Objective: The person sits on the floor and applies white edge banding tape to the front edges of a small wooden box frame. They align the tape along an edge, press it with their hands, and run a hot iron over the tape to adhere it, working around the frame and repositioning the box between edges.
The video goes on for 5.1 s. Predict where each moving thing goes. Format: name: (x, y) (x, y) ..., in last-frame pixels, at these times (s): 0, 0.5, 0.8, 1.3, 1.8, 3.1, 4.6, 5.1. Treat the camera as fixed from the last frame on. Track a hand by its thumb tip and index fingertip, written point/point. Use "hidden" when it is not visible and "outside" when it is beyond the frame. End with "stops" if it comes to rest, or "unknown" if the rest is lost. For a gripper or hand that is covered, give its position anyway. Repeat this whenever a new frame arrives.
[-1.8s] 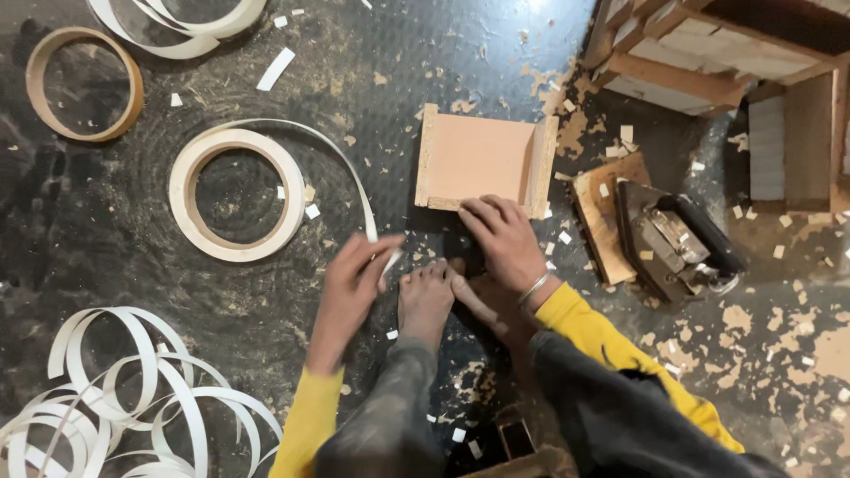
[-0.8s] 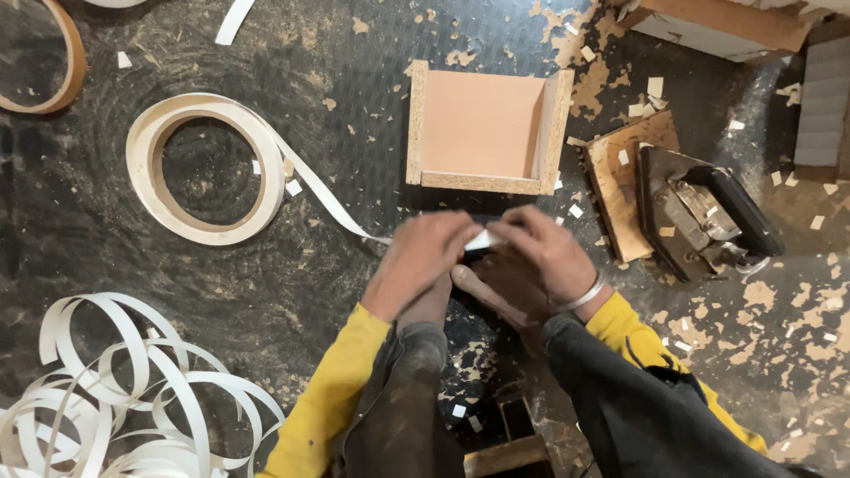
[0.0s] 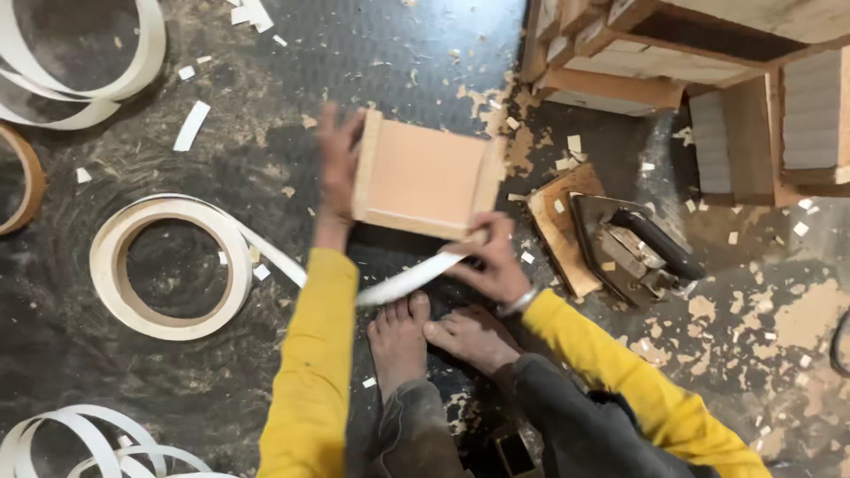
small wooden box frame: (425, 177) (432, 176) (432, 176) (432, 176) (435, 171) (422, 212) (403, 224) (400, 224)
white edge banding tape: (392, 287) (372, 281) (314, 265) (315, 292) (299, 239) (341, 277) (339, 287) (340, 288)
left hand: (289, 119)/(308, 88) (352, 187)/(331, 160) (400, 294)/(388, 263) (433, 296)/(413, 256) (413, 220)/(392, 214) (450, 269)/(444, 236) (436, 285)/(439, 261) (431, 283)/(433, 264)
right hand: (462, 273)/(458, 251) (476, 264)/(468, 244) (470, 256)/(459, 240) (458, 276)/(451, 256) (468, 230)/(470, 213) (495, 254)/(487, 236) (467, 276)/(467, 257) (467, 279)/(466, 261)

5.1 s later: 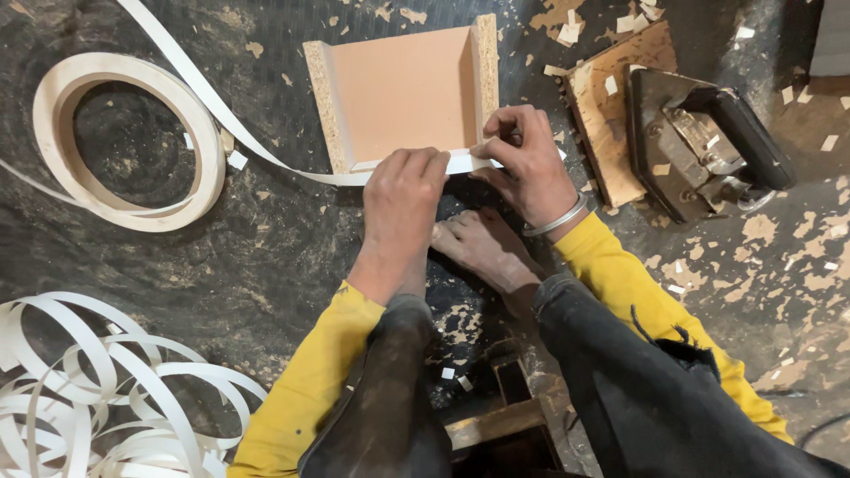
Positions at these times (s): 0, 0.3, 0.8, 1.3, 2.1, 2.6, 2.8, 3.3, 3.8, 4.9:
small wooden box frame: (404, 97) (404, 99) (408, 98) (397, 76) (389, 67) (382, 71) stops
white edge banding tape: (332, 179) (337, 179) (338, 178) (337, 178) (268, 162) (269, 159) (275, 151) (268, 132) (260, 149) (276, 154)
metal iron with black handle: (704, 143) (704, 143) (688, 141) (561, 128) (460, 122) (425, 122) (420, 130) (364, 133) (448, 107) (393, 135)
left hand: (440, 180)/(443, 157) (443, 176)/(447, 156) (452, 175)/(452, 159) (462, 152)/(456, 127) (389, 175)/(383, 152) (365, 176)/(347, 160) (365, 174)/(360, 158) (354, 168)/(338, 157) (347, 177)/(343, 163) (351, 168)/(358, 172)
right hand: (483, 178)/(483, 155) (483, 200)/(472, 165) (471, 231)/(454, 211) (550, 136)/(590, 116) (430, 127)/(477, 97) (389, 124)/(434, 106) (386, 145)/(429, 125) (333, 147)/(372, 119) (417, 112)/(460, 90) (361, 152)/(395, 120)

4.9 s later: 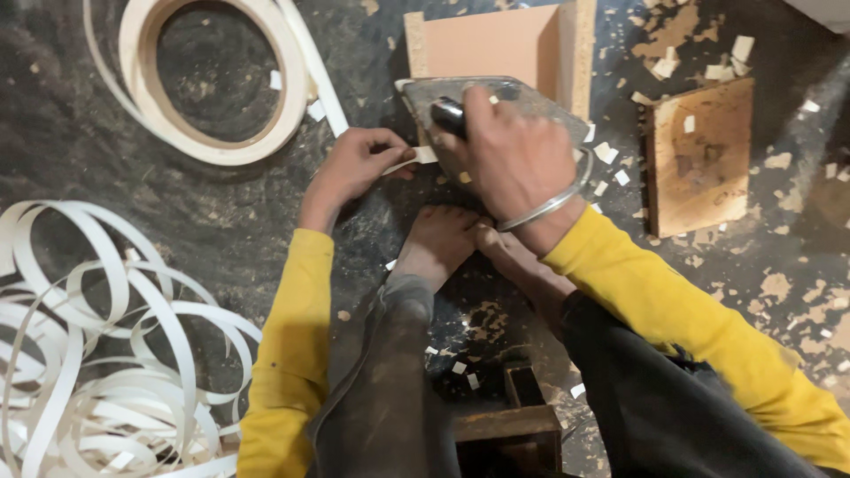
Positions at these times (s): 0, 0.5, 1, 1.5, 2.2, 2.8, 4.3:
small wooden box frame: (498, 64) (498, 64) (498, 64) (498, 64) (498, 64) (498, 64) (489, 83)
white edge banding tape: (336, 119) (324, 129) (322, 133) (323, 171) (321, 164) (336, 191) (342, 57)
metal iron with black handle: (475, 126) (508, 136) (536, 140) (524, 135) (500, 142) (487, 141) (758, 198)
left hand: (406, 151)/(409, 157) (411, 158)/(408, 159) (405, 158)/(397, 160) (389, 136)/(387, 131) (300, 114)/(317, 116) (314, 151)/(306, 141) (451, 177)/(447, 144)
right hand: (440, 136)/(481, 113) (481, 138)/(522, 119) (512, 146)/(554, 132) (486, 138)/(530, 128) (457, 193)/(484, 157) (454, 191)/(468, 157) (519, 173)/(521, 123)

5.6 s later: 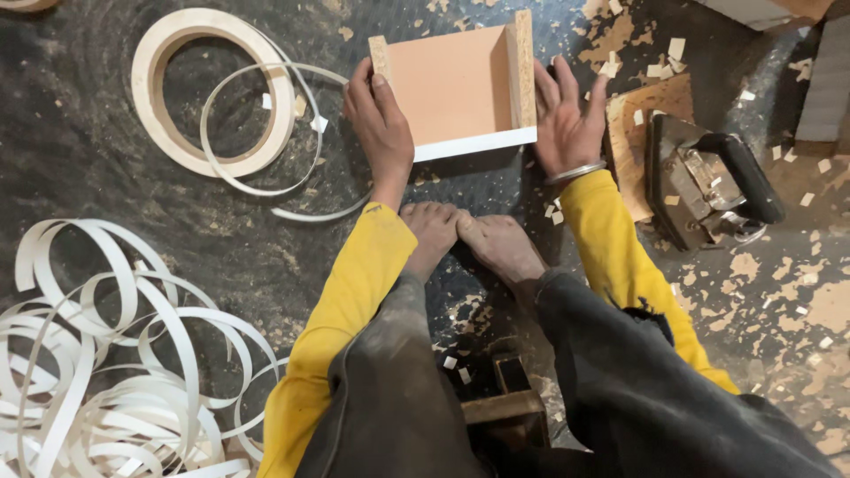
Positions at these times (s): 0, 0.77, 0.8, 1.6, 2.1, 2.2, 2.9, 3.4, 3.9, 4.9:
small wooden box frame: (452, 88) (458, 89) (459, 90) (486, 96) (481, 82) (481, 82) (479, 91) stops
white edge banding tape: (319, 72) (319, 72) (319, 72) (351, 185) (367, 119) (373, 126) (379, 173) (380, 174) (374, 154) (329, 168)
metal iron with black handle: (711, 182) (711, 182) (711, 182) (711, 182) (711, 182) (711, 182) (711, 182) (711, 182) (708, 183) (545, 154)
left hand: (381, 79)/(373, 58) (405, 77)/(377, 61) (403, 76)/(377, 59) (332, 242)/(318, 231) (480, 162)/(480, 153) (481, 164)/(482, 157) (496, 186)/(499, 158) (496, 182)/(494, 167) (482, 179)/(486, 170) (458, 174)/(453, 163)
right hand: (614, 65)/(555, 40) (515, 77)/(543, 27) (517, 75)/(544, 26) (520, 172)/(552, 133) (509, 177)/(511, 145) (507, 185)/(507, 158) (544, 172)/(541, 150) (536, 178)/(537, 156) (710, 179)/(754, 163) (540, 152)/(577, 138)

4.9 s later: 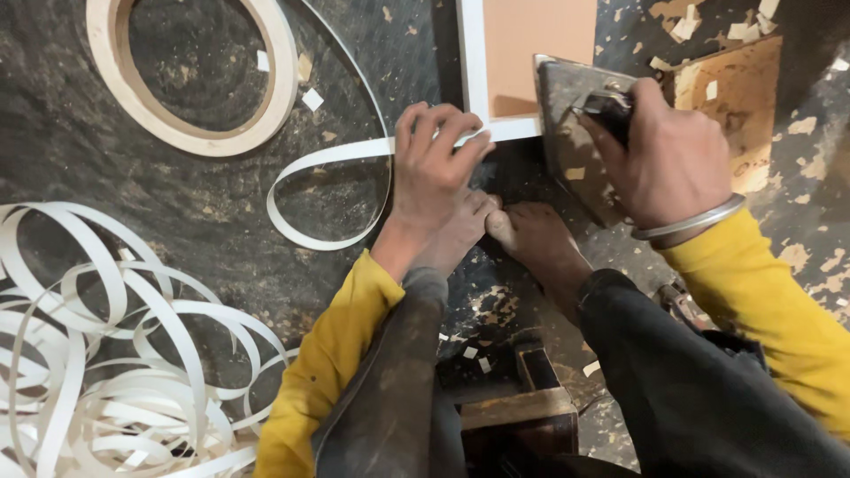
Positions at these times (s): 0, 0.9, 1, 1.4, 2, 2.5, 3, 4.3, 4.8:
small wooden box frame: (529, 56) (533, 65) (533, 65) (533, 65) (533, 65) (533, 65) (535, 50) (509, 33) (501, 53)
white edge banding tape: (348, 151) (326, 145) (325, 145) (318, 139) (288, 145) (317, 145) (331, 124) (337, 129) (337, 129)
metal iron with black handle: (600, 130) (561, 122) (602, 122) (596, 114) (584, 118) (675, 147) (750, 165) stops
left hand: (486, 148)/(483, 135) (430, 149)/(426, 141) (432, 149)/(428, 142) (417, 148)/(413, 140) (415, 151)/(393, 145) (448, 139)/(434, 132) (460, 135)/(451, 129) (434, 56)/(422, 60) (433, 45)/(426, 55)
right hand: (588, 125)/(633, 109) (533, 127)/(570, 102) (585, 120)/(627, 100) (550, 146)/(588, 113) (510, 153)/(553, 127) (669, 150)/(701, 125) (514, 149)/(513, 119) (477, 110)/(479, 69) (545, 80)/(557, 53)

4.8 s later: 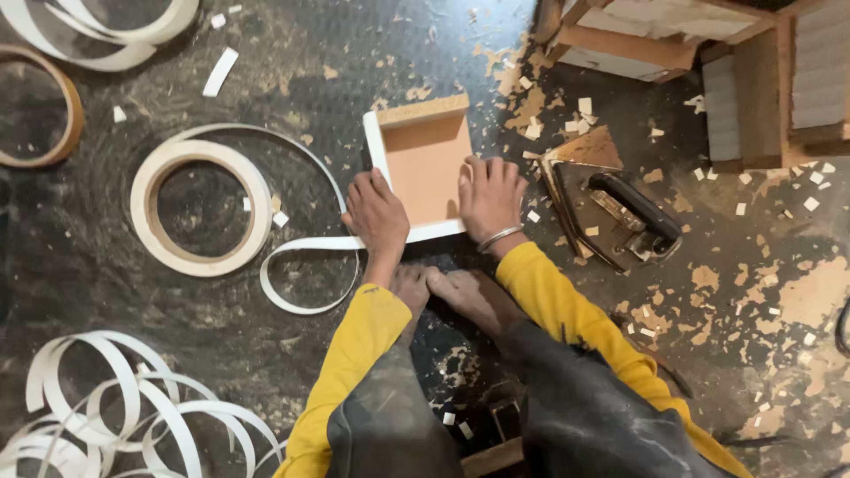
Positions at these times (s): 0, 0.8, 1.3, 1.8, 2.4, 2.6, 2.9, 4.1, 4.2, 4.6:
small wooden box frame: (422, 170) (428, 167) (430, 165) (432, 169) (440, 161) (441, 165) (447, 177) (436, 146) (436, 146) (433, 154)
white edge banding tape: (319, 243) (319, 243) (310, 269) (308, 274) (295, 350) (295, 350) (295, 350) (352, 226) (358, 215) (358, 234)
left hand: (376, 173)/(374, 180) (367, 176)/(373, 176) (401, 243)/(390, 237) (387, 235)/(387, 235) (414, 167)/(380, 148) (413, 166)/(384, 150) (384, 133)/(369, 102) (463, 204)/(463, 189) (469, 208)/(470, 196) (466, 227)/(461, 218)
right hand: (465, 181)/(470, 161) (448, 205)/(439, 179) (434, 278)/(417, 247) (422, 269)/(403, 234) (412, 246)/(422, 202) (434, 241)/(442, 193) (430, 257)/(419, 215) (500, 208)/(508, 177) (510, 209)/(520, 179) (488, 228)/(480, 203)

